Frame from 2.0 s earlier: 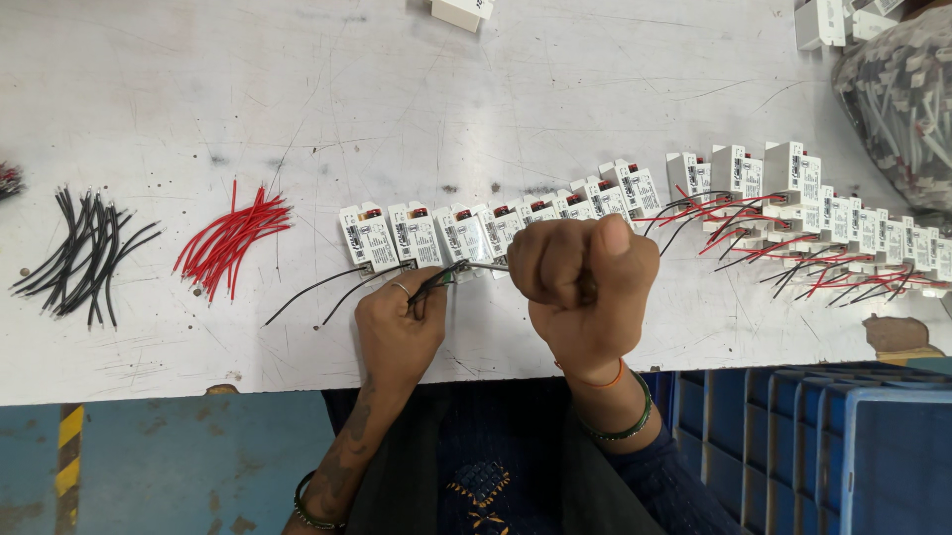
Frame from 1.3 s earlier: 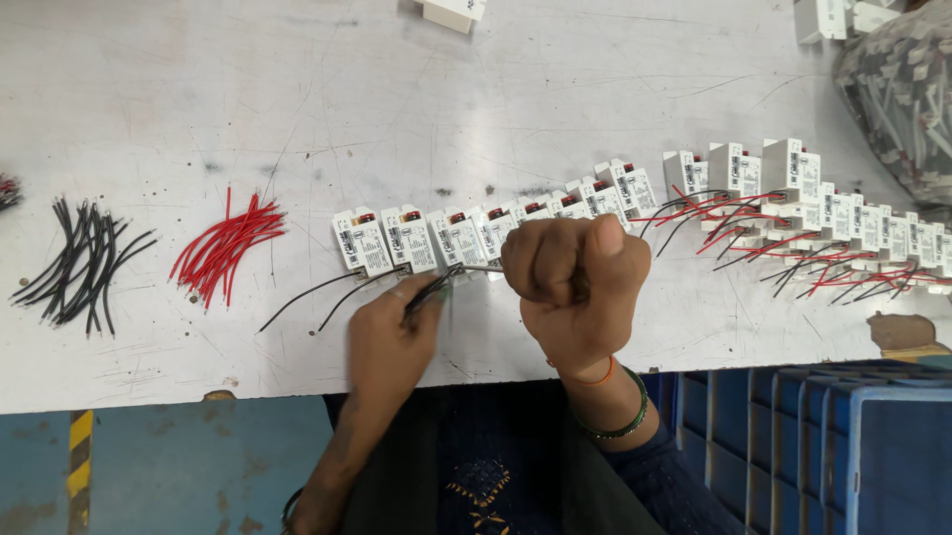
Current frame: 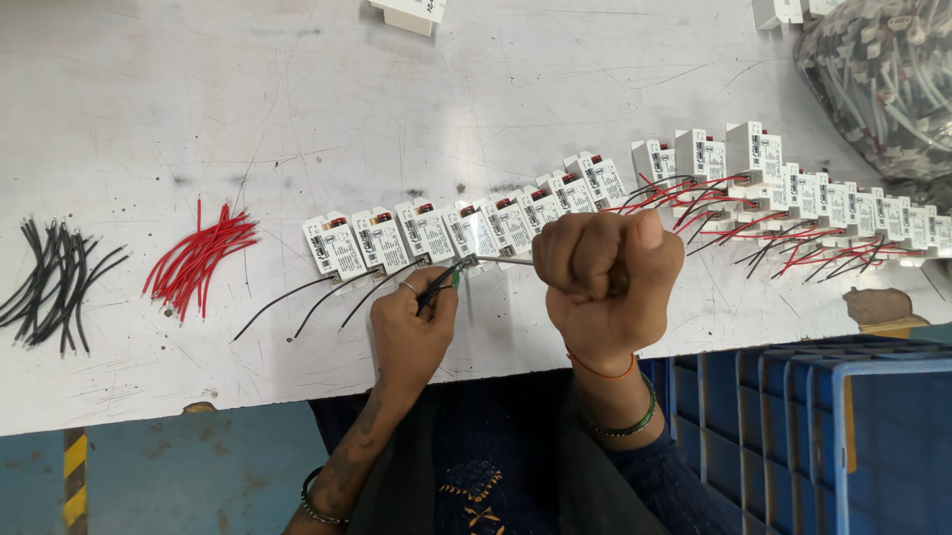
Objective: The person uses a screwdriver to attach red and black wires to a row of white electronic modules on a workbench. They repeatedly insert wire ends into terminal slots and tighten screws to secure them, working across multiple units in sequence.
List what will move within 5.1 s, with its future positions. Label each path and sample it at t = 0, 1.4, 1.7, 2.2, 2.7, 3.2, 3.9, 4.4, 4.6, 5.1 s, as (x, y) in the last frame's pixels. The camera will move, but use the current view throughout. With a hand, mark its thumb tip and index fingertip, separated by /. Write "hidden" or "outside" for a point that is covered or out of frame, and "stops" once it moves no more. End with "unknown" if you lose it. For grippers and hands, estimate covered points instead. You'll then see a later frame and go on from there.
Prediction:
yellow-handled screwdriver: (553, 263) (543, 244) (544, 246) (606, 265) (603, 256) (600, 251) (600, 241) (670, 253) (661, 251) (649, 244)
small bunch of black wires: (437, 284) (445, 271) (341, 302) (471, 275) (477, 269) (483, 262) (434, 284) (510, 269) (510, 257) (507, 255)
left hand: (450, 283)/(450, 279) (451, 273)/(449, 258) (362, 307)/(371, 281) (491, 273)/(487, 269) (489, 267)/(485, 268) (495, 260)/(491, 259) (437, 289)/(436, 261) (532, 268)/(525, 268) (528, 259)/(521, 259) (521, 258)/(515, 258)
right hand: (659, 222)/(613, 293) (633, 197)/(593, 266) (627, 204)/(590, 263) (728, 225)/(654, 296) (721, 209)/(654, 282) (699, 207)/(643, 279) (681, 193)/(631, 261) (801, 211)/(719, 280) (783, 203)/(715, 263) (753, 190)/(695, 253)

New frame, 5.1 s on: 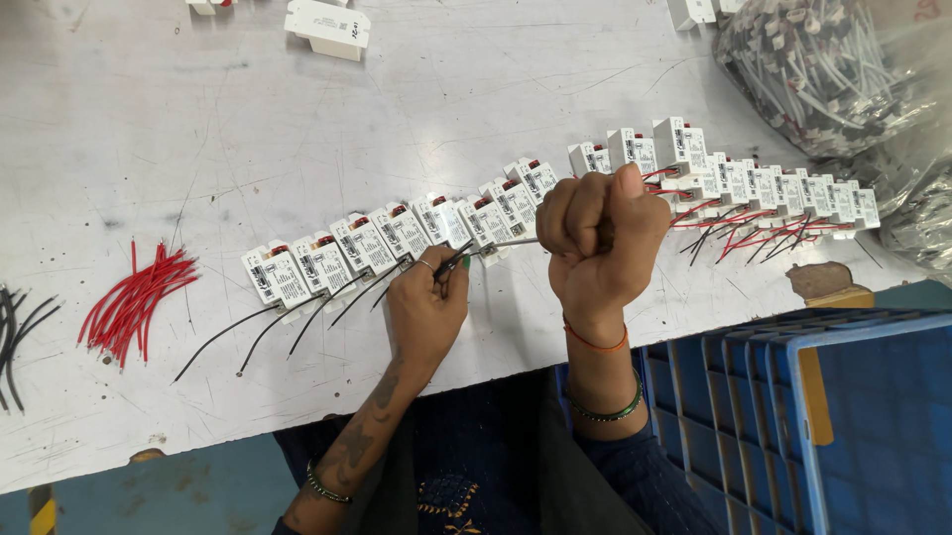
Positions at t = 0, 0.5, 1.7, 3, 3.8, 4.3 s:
yellow-handled screwdriver: (561, 238) (561, 225) (592, 216) (598, 213) (597, 195) (645, 194)
small bunch of black wires: (449, 263) (455, 261) (483, 283) (495, 235) (432, 258) (517, 233)
left hand: (463, 265)/(458, 266) (466, 261)/(462, 261) (491, 281)/(496, 277) (504, 237)/(498, 242) (435, 272)/(436, 244) (522, 229)/(522, 226)
right hand: (642, 177)/(607, 243) (636, 168)/(605, 238) (691, 161)/(640, 220) (668, 150)/(636, 215) (650, 133)/(617, 197) (758, 127)/(696, 194)

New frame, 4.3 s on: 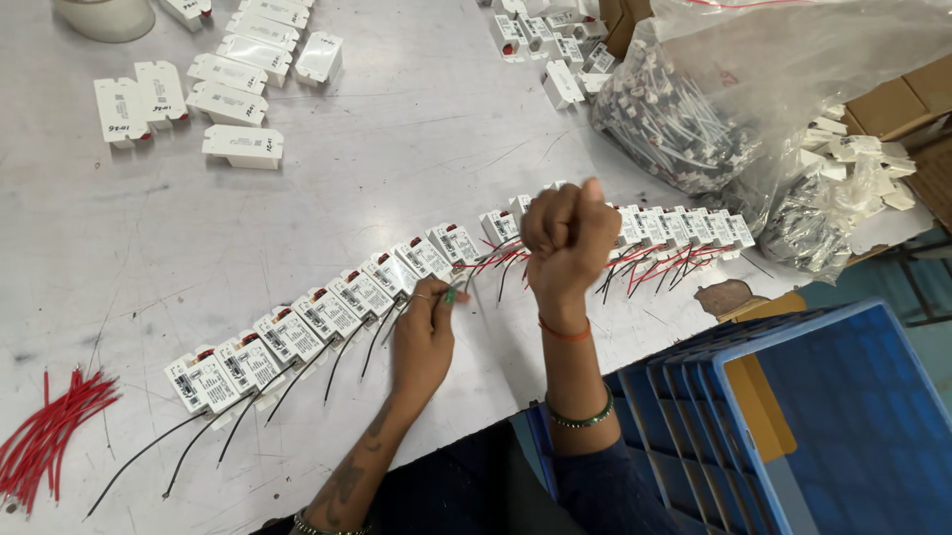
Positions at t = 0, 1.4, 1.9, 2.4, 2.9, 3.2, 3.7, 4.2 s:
yellow-handled screwdriver: (531, 253) (465, 315) (505, 347) (494, 345) (495, 344) (496, 343) (493, 345) (486, 333)
small bunch of black wires: (440, 302) (390, 348) (402, 361) (407, 362) (411, 361) (412, 360) (414, 360) (420, 356)
white electronic module: (454, 245) (435, 329) stops
left hand: (444, 298)/(445, 294) (412, 353)/(414, 348) (420, 371)/(420, 360) (423, 367)/(420, 362) (425, 368)/(424, 362) (426, 366)/(425, 360) (427, 366)/(425, 362) (434, 362)/(434, 355)
right hand: (603, 187)/(575, 246) (438, 311)/(432, 291) (620, 338)/(550, 368) (567, 312)/(533, 364) (560, 312)/(536, 369) (567, 311)/(541, 365) (557, 312)/(536, 371) (522, 301)/(522, 362)

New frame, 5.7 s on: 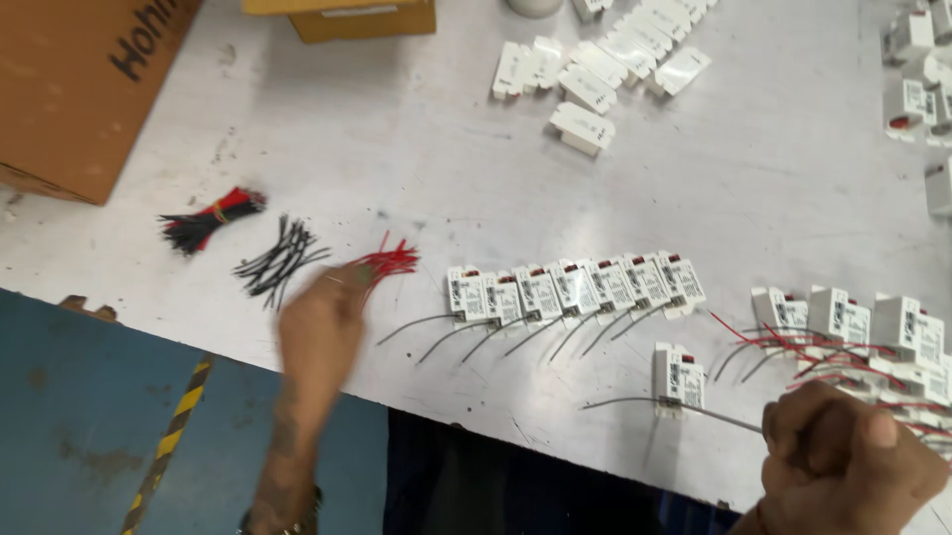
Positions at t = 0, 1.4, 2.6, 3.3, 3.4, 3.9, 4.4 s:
yellow-handled screwdriver: (773, 434) (750, 416) (617, 435) (667, 451) (666, 451) (651, 482) (672, 471)
small bunch of red wires: (384, 265) (368, 254) (548, 411) (553, 453) (548, 453) (575, 394) (581, 419)
left hand: (357, 281)/(365, 270) (366, 249)/(362, 244) (543, 406)/(564, 404) (562, 427)/(590, 408) (562, 423)/(587, 412) (561, 404)/(566, 373) (577, 423)/(581, 399)
right hand: (880, 420)/(837, 492) (825, 391)/(789, 460) (551, 397)/(557, 377) (581, 418)/(591, 409) (580, 424)/(589, 410) (582, 428)/(604, 365) (596, 414)/(601, 413)

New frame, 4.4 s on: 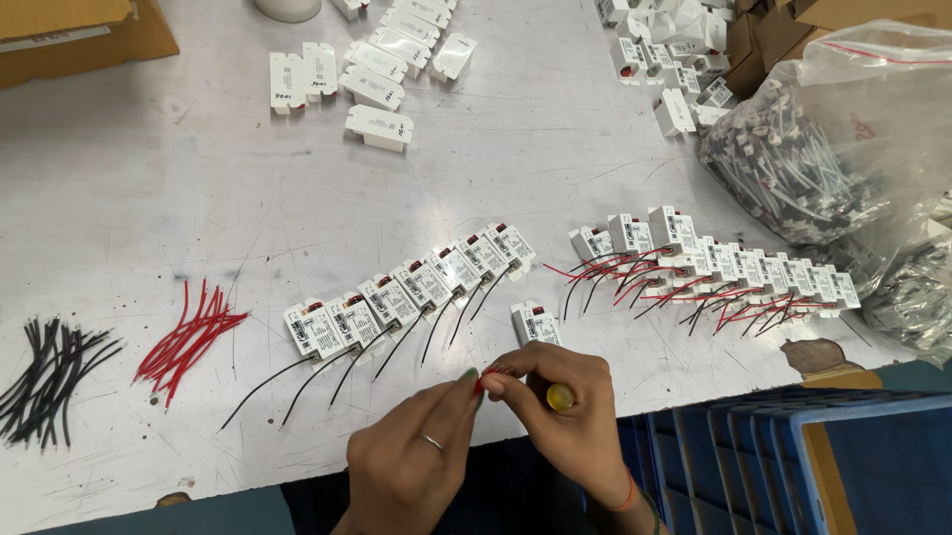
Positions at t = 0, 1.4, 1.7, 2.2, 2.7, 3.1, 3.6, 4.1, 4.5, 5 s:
yellow-handled screwdriver: (559, 397) (308, 339) (301, 330) (306, 326) (292, 326) (294, 327) (284, 318) (301, 322) (380, 326) (396, 329)
small bunch of red wires: (473, 389) (234, 393) (237, 389) (251, 376) (275, 366) (284, 363) (287, 356) (247, 381) (245, 408) (312, 378)
left hand: (474, 393)/(469, 371) (251, 391)/(265, 380) (252, 384)/(258, 383) (265, 372)/(260, 369) (279, 367)/(274, 371) (283, 368)/(278, 372) (293, 357)/(283, 363) (259, 371)/(257, 360) (261, 396)/(269, 388) (320, 379)/(317, 345)
right hand: (488, 378)/(492, 375) (290, 295)/(300, 335) (287, 284)/(297, 321) (301, 268)/(303, 322) (284, 261)/(296, 314) (284, 267)/(299, 318) (264, 268)/(279, 316) (279, 273)/(291, 319) (385, 275)/(381, 319) (401, 277)/(396, 322)

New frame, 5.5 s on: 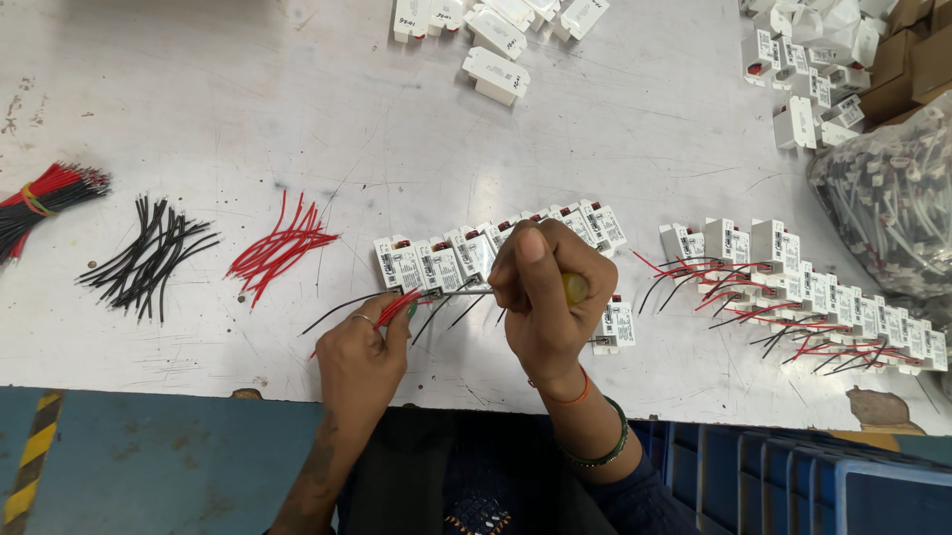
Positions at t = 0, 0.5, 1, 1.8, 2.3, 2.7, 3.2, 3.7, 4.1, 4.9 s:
yellow-handled screwdriver: (515, 290) (505, 284) (507, 281) (498, 279) (534, 292) (587, 287) (584, 287) (579, 285) (576, 284) (574, 271)
small bunch of red wires: (393, 309) (408, 301) (414, 301) (423, 294) (385, 313) (459, 290) (460, 293) (462, 290) (464, 292) (472, 287)
left hand: (405, 311)/(399, 299) (411, 304)/(402, 296) (418, 302)/(409, 297) (427, 294)/(424, 287) (402, 312)/(401, 305) (465, 294)/(457, 288) (460, 295)/(458, 291) (460, 296)/(456, 289) (463, 297)/(458, 291) (468, 291)/(467, 284)
right hand: (535, 238)/(509, 281) (525, 232)/(500, 272) (531, 231)/(506, 275) (498, 238)/(487, 284) (547, 251)/(527, 295) (625, 241)/(592, 280) (612, 242)/(583, 281) (605, 239)/(571, 277) (595, 238)/(565, 278) (577, 225)/(554, 261)

